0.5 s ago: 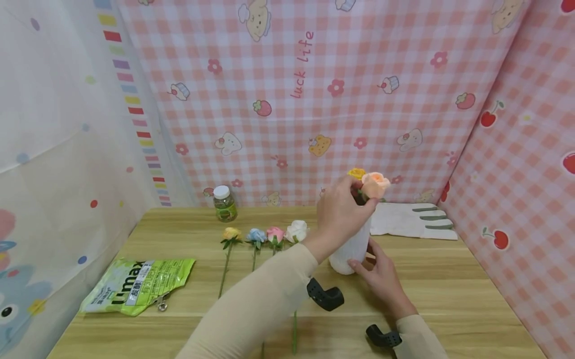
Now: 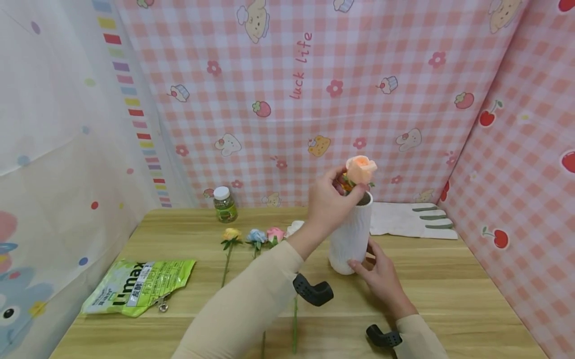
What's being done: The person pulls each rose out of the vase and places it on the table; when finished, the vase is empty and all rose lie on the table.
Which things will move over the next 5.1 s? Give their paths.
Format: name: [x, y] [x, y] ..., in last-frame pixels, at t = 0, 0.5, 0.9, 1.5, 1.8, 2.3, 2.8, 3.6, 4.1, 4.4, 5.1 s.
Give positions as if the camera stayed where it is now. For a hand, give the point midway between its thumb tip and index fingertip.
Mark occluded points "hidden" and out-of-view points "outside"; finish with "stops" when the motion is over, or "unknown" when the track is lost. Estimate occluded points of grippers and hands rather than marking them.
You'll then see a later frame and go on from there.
peach rose: [361, 170] [341, 158] [319, 135] [231, 123] [221, 141] [292, 201] [324, 218] [318, 231] [315, 234] [316, 236] [321, 242]
left hand: [353, 177] [340, 165] [320, 146] [241, 130] [226, 150] [288, 209] [318, 229] [316, 244] [313, 247] [314, 247] [336, 194]

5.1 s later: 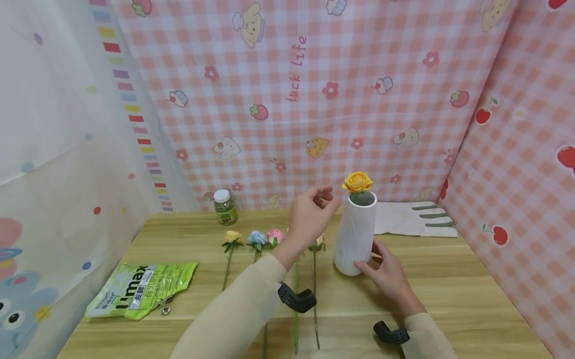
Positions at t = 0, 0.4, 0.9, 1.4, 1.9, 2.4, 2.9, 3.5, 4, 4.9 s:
golden yellow rose: [358, 182] [358, 181] [364, 182] [369, 183] [373, 185] [373, 186] [373, 186] [365, 170] [327, 141] [230, 147]
left hand: [334, 194] [354, 181] [356, 190] [360, 188] [356, 189] [362, 188] [366, 189] [356, 176] [325, 150] [243, 157]

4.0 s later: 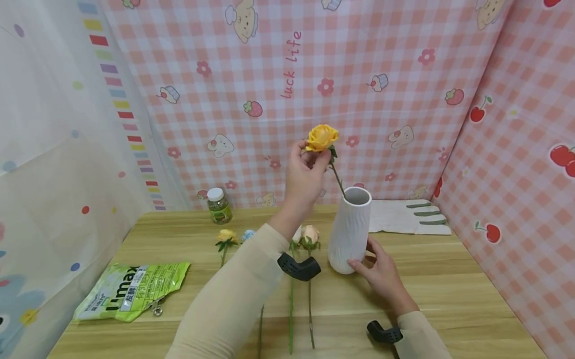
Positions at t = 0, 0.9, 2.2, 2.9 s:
golden yellow rose: [322, 139] [223, 145] [304, 214] [324, 226]
left hand: [320, 148] [237, 155] [306, 224] [325, 235]

